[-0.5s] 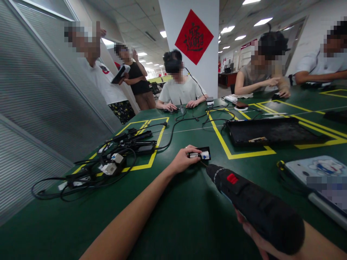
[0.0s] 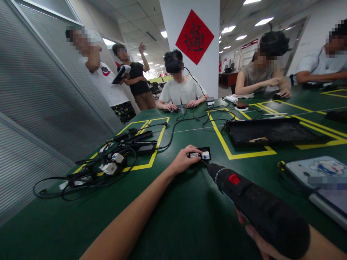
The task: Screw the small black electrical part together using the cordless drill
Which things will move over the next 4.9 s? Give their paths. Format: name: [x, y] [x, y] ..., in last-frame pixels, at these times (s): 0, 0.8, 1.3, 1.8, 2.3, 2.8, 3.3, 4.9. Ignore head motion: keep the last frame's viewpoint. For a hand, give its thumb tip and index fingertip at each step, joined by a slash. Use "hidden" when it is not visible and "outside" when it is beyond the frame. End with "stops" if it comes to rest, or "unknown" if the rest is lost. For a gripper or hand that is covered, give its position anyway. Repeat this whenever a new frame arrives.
black and red cordless drill: hidden [222, 214] [203, 207] [207, 213] stops
small black plastic piece: hidden hidden hidden hidden hidden [187, 153] [149, 172] [128, 183]
left hand: [200, 159]/[203, 154] [199, 159]/[201, 154] [199, 159]/[200, 150] [202, 164]/[202, 153] [201, 165]/[202, 155] [188, 160]/[189, 149] [152, 177]/[154, 170] [201, 159]/[200, 155]

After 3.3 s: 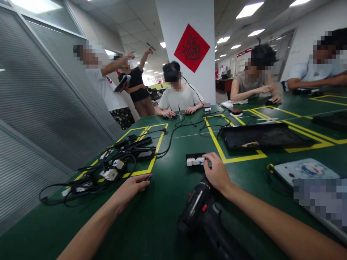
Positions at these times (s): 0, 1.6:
small black plastic piece: [148, 178] [129, 188]
left hand: [150, 182]/[153, 175] [196, 164]/[195, 160]

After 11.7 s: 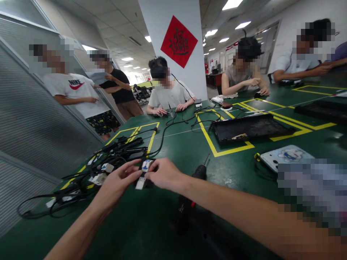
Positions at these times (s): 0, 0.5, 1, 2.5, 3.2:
black and red cordless drill: [190, 206] [190, 206] [190, 206] [193, 193] [231, 177]
small black electrical part with white connectors: [144, 173] [184, 162] [185, 161] stops
left hand: [142, 170]/[141, 163] [185, 163]/[188, 156] [187, 165]/[188, 155] [189, 166]/[187, 152] [189, 166]/[190, 162]
right hand: [146, 178]/[147, 175] [186, 167]/[194, 159] [189, 166]/[195, 159] [207, 217]/[210, 172] [224, 191]/[223, 187]

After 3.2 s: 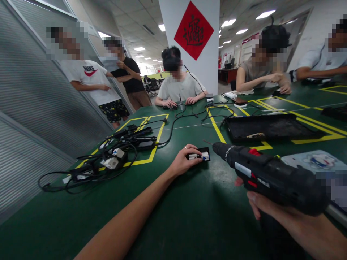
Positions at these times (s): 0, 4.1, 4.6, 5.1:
black and red cordless drill: [268, 177] hidden hidden [261, 200]
left hand: [202, 160]/[202, 156] [200, 161]/[202, 147] stops

